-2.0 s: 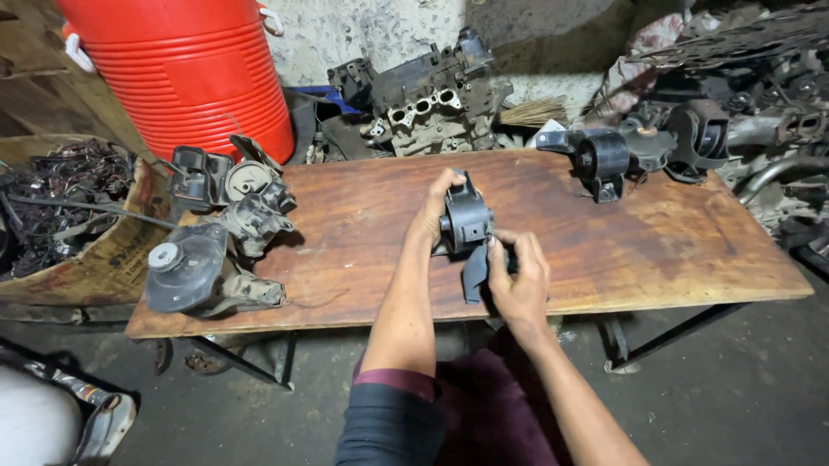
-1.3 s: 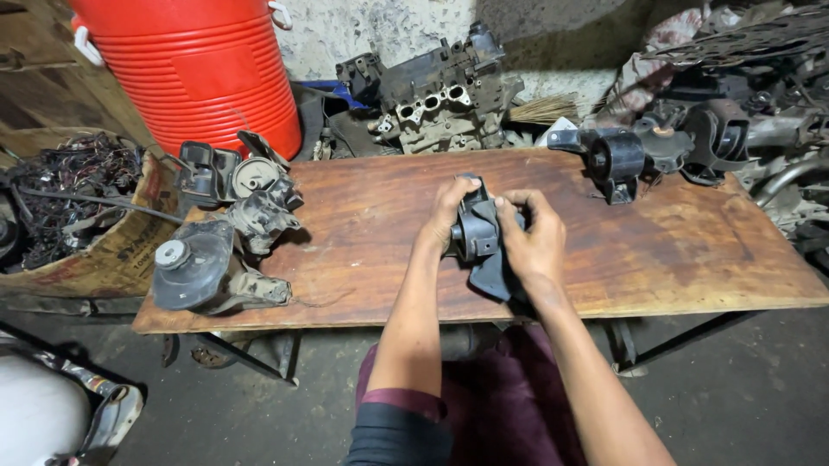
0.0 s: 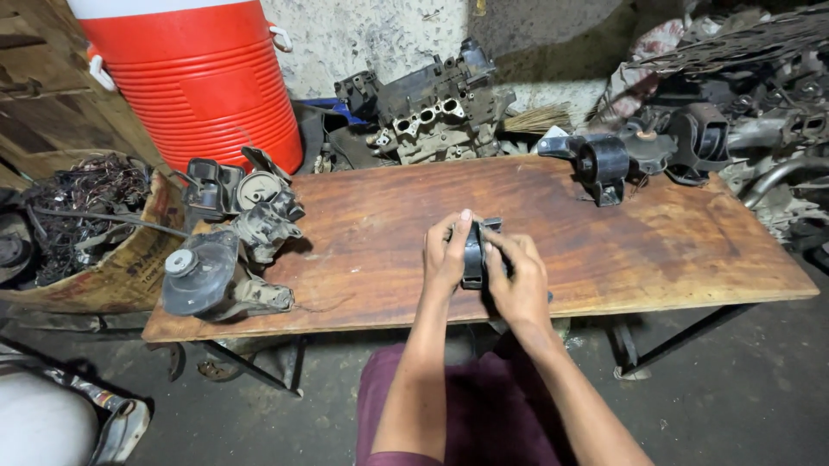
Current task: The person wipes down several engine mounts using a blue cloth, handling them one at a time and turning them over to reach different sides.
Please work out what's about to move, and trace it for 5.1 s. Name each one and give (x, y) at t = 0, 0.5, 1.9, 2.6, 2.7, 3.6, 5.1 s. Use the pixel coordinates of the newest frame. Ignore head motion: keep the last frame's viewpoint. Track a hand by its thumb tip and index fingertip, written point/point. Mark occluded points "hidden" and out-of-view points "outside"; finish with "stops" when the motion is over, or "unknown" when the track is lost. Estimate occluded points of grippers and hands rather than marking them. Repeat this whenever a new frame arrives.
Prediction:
blue cloth: (497, 269) (496, 284) (502, 279) (501, 282) (507, 289) (530, 291) (524, 277)
left hand: (470, 212)/(485, 223) (469, 212)/(481, 227) (476, 208)/(485, 223) (473, 219)/(480, 239) (478, 214)/(487, 236) (479, 216)/(488, 241) (505, 219)/(488, 220)
right hand: (490, 250)/(483, 234) (481, 231)/(480, 220) (491, 263)/(485, 244) (490, 251)/(480, 226) (493, 271)/(485, 247) (493, 283)/(490, 251) (503, 296)/(507, 257)

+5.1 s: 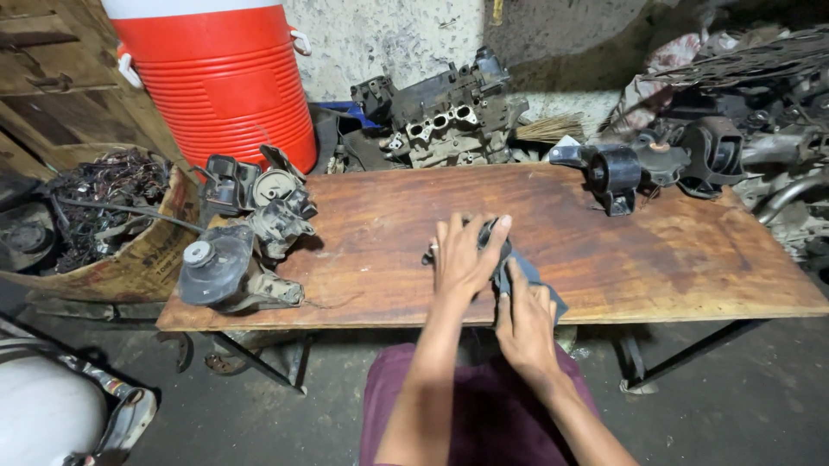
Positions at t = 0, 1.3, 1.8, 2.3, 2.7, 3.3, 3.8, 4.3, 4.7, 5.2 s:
black metal engine mount: (484, 249) (467, 247) (463, 250) (460, 249) (461, 251) (459, 247) (458, 247) (461, 247) (463, 244) (467, 244)
blue cloth: (528, 281) (517, 246) (520, 257) (519, 253) (521, 259) (515, 255) (510, 246) (509, 249) (515, 241) (515, 247)
left hand: (511, 222)/(495, 224) (452, 200)/(446, 207) (454, 205)/(450, 210) (446, 204)/(452, 209) (442, 206)/(449, 214) (440, 210)/(447, 218) (445, 207)/(453, 219) (451, 206)/(451, 218) (452, 219)/(450, 207) (455, 206)/(451, 210)
right hand: (507, 299)/(513, 261) (474, 210)/(481, 198) (468, 229)/(479, 208) (457, 226)/(470, 200) (460, 226)/(472, 206) (425, 239)/(466, 201) (427, 215)/(469, 183) (422, 225)/(475, 193) (434, 213)/(469, 184) (435, 246)/(476, 204)

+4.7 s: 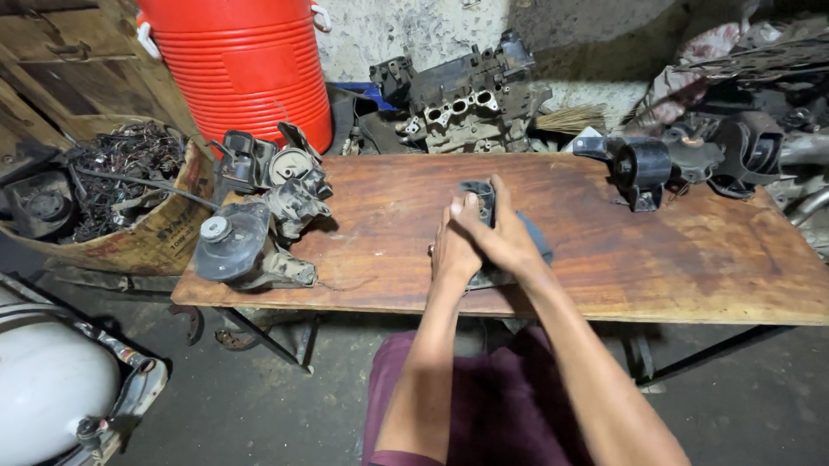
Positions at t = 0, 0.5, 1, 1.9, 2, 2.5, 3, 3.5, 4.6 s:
black metal engine mount: (479, 238) (484, 238) (482, 241) (484, 258) (487, 261) (500, 261) (485, 248) (483, 244) (478, 246)
blue cloth: (535, 238) (536, 245) (537, 242) (508, 245) (507, 250) (533, 257) (514, 245) (517, 243) (507, 253)
left hand: (469, 212)/(467, 199) (474, 199)/(469, 203) (474, 199)/(475, 208) (494, 194)/(494, 198) (500, 197)/(499, 204) (554, 213)/(528, 233) (523, 199)/(492, 215) (490, 250)/(482, 221) (486, 247)/(482, 229)
right hand: (453, 205)/(490, 176) (453, 240)/(497, 198) (457, 228)/(490, 195) (500, 242)/(531, 215) (502, 237)/(519, 220) (540, 227)/(560, 206) (524, 216)/(537, 213) (538, 210)/(540, 208) (507, 221)/(517, 225)

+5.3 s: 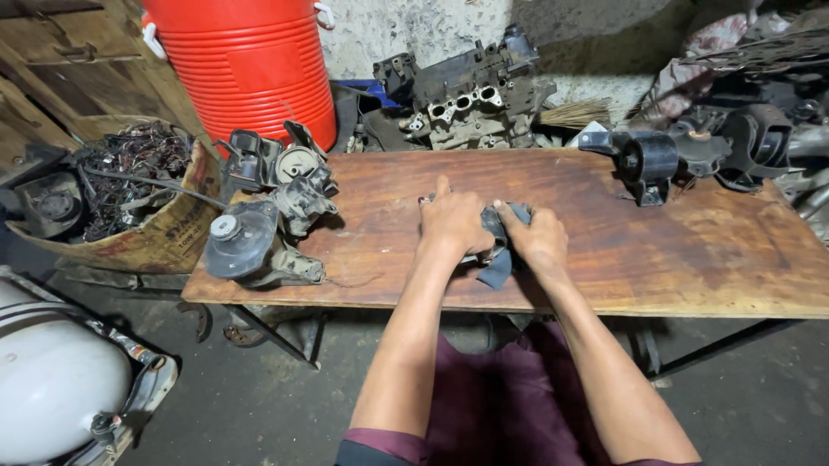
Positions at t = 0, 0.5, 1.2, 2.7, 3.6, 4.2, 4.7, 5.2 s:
blue cloth: (501, 246) (505, 243) (509, 243) (508, 247) (525, 247) (550, 214) (533, 241) (538, 238)
left hand: (484, 238)/(475, 225) (485, 236)/(476, 222) (486, 234)/(478, 219) (495, 235)/(486, 223) (493, 246)/(469, 214) (473, 237)/(456, 226) (497, 219)/(452, 181) (452, 198)/(442, 197)
right hand: (496, 207)/(512, 217) (503, 227)/(521, 218) (491, 208)/(518, 200) (511, 214)/(517, 206) (552, 238)/(552, 226) (600, 176)/(606, 159) (570, 219)/(567, 203) (573, 205)/(583, 179)

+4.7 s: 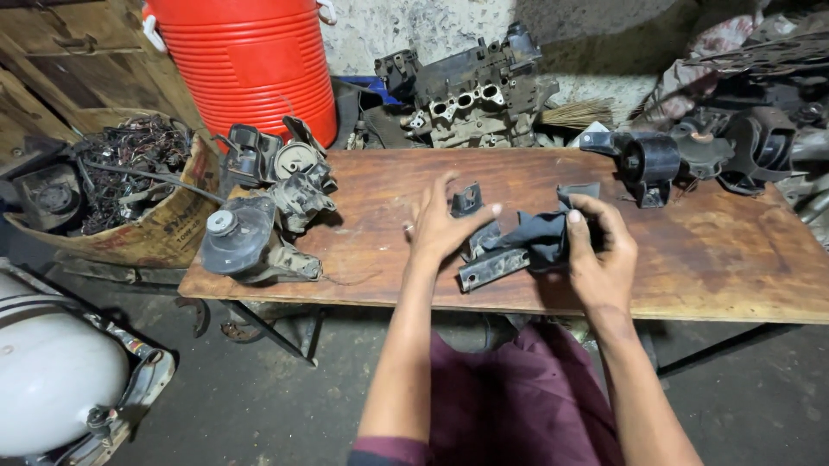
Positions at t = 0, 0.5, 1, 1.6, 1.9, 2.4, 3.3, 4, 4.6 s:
blue cloth: (540, 233) (545, 230) (522, 271) (556, 277) (558, 273) (559, 276) (529, 244) (540, 255) (515, 254)
left hand: (505, 211)/(459, 173) (459, 191)/(449, 189) (465, 201)/(454, 206) (460, 204)/(452, 207) (461, 205)/(452, 199) (456, 203)/(447, 198) (458, 190)/(449, 187) (459, 188)/(445, 185) (461, 190)/(451, 188)
right hand: (577, 211)/(574, 195) (580, 198)/(591, 172) (490, 229)/(494, 219) (494, 251)/(490, 245) (496, 227)/(493, 221) (493, 248)/(490, 239) (497, 258)/(489, 238) (494, 218)/(490, 208) (497, 222)/(500, 214)

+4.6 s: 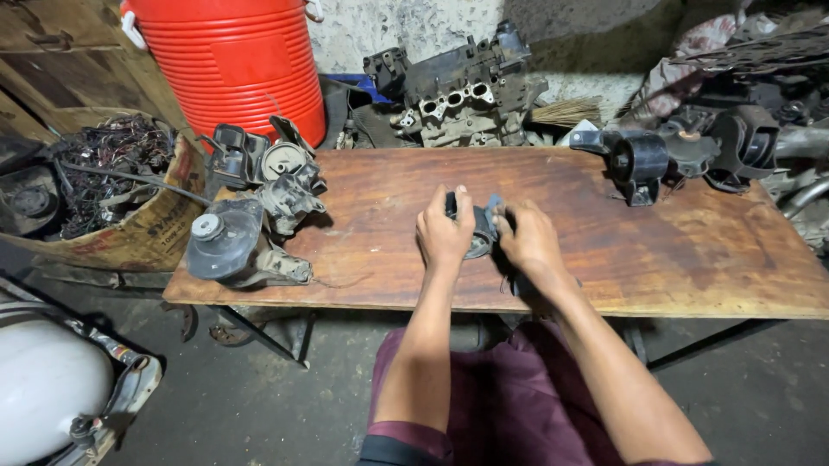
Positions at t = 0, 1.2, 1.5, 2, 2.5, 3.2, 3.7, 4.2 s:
blue cloth: (513, 254) (539, 252) (513, 258) (508, 250) (506, 251) (514, 259) (512, 244) (505, 239)
left hand: (460, 191)/(450, 189) (460, 205)/(448, 201) (458, 203)/(450, 210) stops
right hand: (495, 222)/(498, 214) (555, 229)/(556, 218) (500, 249)/(502, 232) (493, 216)/(495, 206) (498, 244)/(497, 235) (499, 234)/(500, 223) (492, 208)/(493, 200) (504, 225)/(501, 215)

